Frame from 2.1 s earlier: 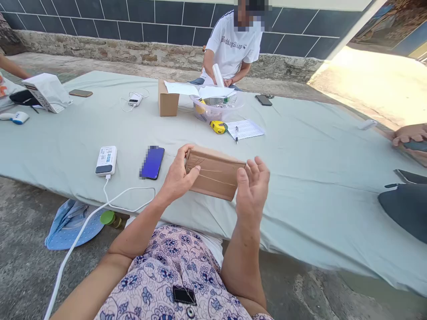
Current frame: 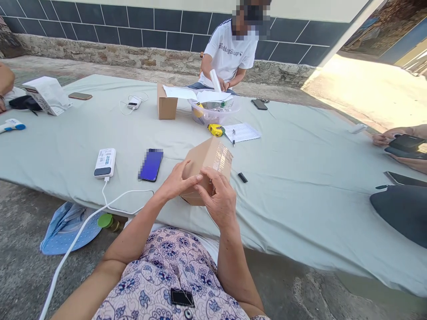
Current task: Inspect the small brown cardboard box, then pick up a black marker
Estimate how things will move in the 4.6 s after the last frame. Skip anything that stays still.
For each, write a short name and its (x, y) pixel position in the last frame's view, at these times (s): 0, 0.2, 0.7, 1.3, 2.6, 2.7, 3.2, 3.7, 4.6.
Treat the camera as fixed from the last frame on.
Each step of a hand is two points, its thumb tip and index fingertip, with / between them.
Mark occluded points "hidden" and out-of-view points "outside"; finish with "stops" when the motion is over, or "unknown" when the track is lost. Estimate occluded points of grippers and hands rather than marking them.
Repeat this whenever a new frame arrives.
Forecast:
small brown cardboard box with black scribbles: (208, 169) (207, 168) (202, 169) (212, 178) (209, 187) (208, 188) (206, 187) (199, 168) (206, 157)
left hand: (202, 175)/(192, 160) (199, 176)/(193, 162) (181, 163)/(190, 161) (211, 191)/(189, 153) (184, 187)/(185, 159) (181, 183)/(182, 157) (170, 165)/(172, 151) (161, 154)/(162, 153) (177, 156)/(172, 161)
right hand: (197, 182)/(199, 170) (197, 184)/(200, 171) (213, 191)/(216, 175) (222, 181)/(224, 172) (261, 177)/(255, 173) (263, 179)/(254, 175) (250, 179)/(248, 169) (245, 179)/(238, 169) (203, 187)/(238, 159)

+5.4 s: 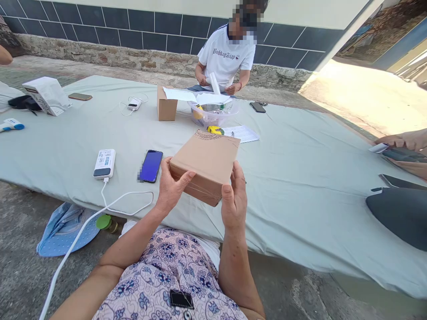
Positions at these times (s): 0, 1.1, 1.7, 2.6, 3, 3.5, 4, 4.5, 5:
small brown cardboard box with black scribbles: (206, 165) (207, 165) (201, 172) (202, 180) (200, 179) (196, 178) (197, 177) (182, 165) (188, 165)
left hand: (194, 171)/(176, 160) (190, 174)/(178, 163) (171, 162)/(173, 158) (195, 176)/(188, 156) (186, 167)/(188, 158) (185, 169)/(175, 149) (192, 177)/(185, 159) (170, 161)/(158, 153) (182, 168)/(162, 150)
right hand: (223, 183)/(233, 161) (218, 181)/(231, 166) (220, 183)/(226, 166) (219, 186)/(212, 173) (213, 186)/(209, 175) (215, 182)/(214, 171) (212, 180)/(214, 166) (199, 185)/(199, 172) (210, 181)/(207, 172)

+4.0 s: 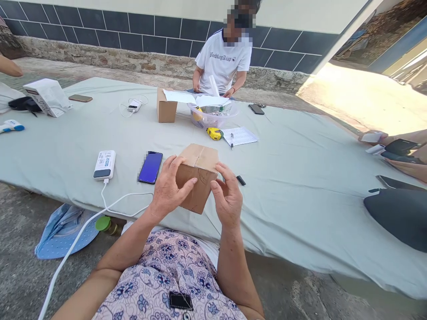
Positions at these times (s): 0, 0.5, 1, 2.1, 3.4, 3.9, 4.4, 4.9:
small brown cardboard box with black scribbles: (197, 178) (182, 166) (188, 166) (188, 169) (200, 175) (206, 181) (206, 179) (206, 169)
left hand: (193, 178)/(186, 160) (170, 162)/(159, 155) (183, 169)/(162, 151) (204, 202)/(178, 152) (184, 186)/(175, 151) (170, 173)/(173, 152) (165, 164)/(171, 155) (162, 155)/(173, 157)
right hand: (212, 181)/(214, 167) (199, 186)/(199, 173) (210, 182)/(207, 173) (214, 181)/(211, 176) (240, 179)/(234, 176) (259, 182)/(245, 174) (252, 185)/(251, 166) (244, 193)/(246, 166)

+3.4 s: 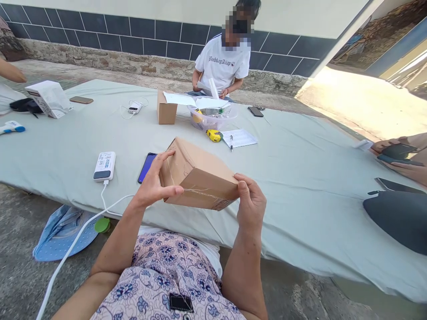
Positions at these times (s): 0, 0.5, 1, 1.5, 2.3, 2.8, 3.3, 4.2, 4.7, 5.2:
small brown cardboard box with black scribbles: (199, 176) (206, 183) (206, 180) (205, 170) (211, 175) (212, 180) (209, 182) (201, 171) (216, 169) (213, 165)
left hand: (183, 187)/(174, 152) (170, 174)/(173, 153) (165, 165)/(171, 156) (162, 157)/(173, 158) (167, 161)/(178, 151) (175, 175)/(175, 150) (179, 173)/(173, 149) (162, 156)/(174, 159) (177, 166)/(180, 151) unknown
right hand: (240, 180)/(233, 177) (258, 184)/(244, 176) (251, 186)/(250, 168) (243, 194)/(245, 167) (262, 189)/(245, 171) (267, 187)/(244, 172) (255, 185)/(239, 174) (248, 187)/(240, 174) (273, 184)/(252, 174) (251, 180)/(248, 172)

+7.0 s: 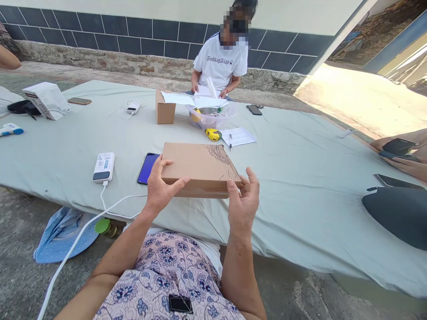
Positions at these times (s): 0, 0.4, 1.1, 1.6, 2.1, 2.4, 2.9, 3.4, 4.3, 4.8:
small brown cardboard box with black scribbles: (201, 170) (201, 174) (212, 170) (219, 173) (216, 169) (210, 165) (218, 172) (212, 176) (211, 170) (211, 171)
left hand: (187, 177)/(172, 164) (177, 169)/(168, 164) (177, 167)/(176, 161) (199, 204)/(173, 152) (205, 201)/(176, 152) (206, 197)/(176, 153) (196, 201)/(173, 150) (173, 166)/(170, 157) (168, 161)/(178, 168) (171, 163)/(182, 168)
right hand: (228, 179)/(244, 169) (244, 183)/(238, 178) (256, 183)/(254, 175) (266, 182)/(258, 178) (217, 183)/(263, 168) (196, 192)/(244, 165) (252, 181)/(266, 171) (256, 181)/(247, 174) (217, 189)/(260, 164) (245, 184)/(250, 176)

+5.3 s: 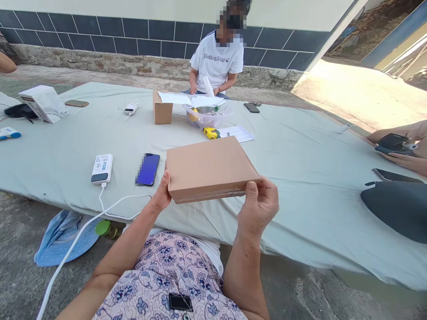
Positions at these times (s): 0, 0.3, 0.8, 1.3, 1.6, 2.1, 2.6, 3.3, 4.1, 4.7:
small brown cardboard box with black scribbles: (211, 170) (211, 179) (215, 175) (214, 175) (207, 164) (201, 156) (200, 154) (198, 160) (202, 173) (206, 185)
left hand: (166, 168)/(181, 160) (171, 165)/(173, 158) (184, 190)/(184, 162) (181, 182)/(186, 167) (175, 172)/(183, 166) (174, 167)/(184, 167) (179, 170)/(183, 161) (194, 189)/(186, 166) (187, 178)/(184, 184) (197, 209)/(180, 156)
right hand: (250, 180)/(252, 176) (251, 179)/(250, 174) (260, 184)/(268, 176) (246, 180)/(262, 164) (211, 185)/(228, 161) (196, 196)/(217, 162) (195, 186)/(218, 164) (200, 190)/(214, 166) (207, 184)/(218, 173) (217, 184)/(224, 175)

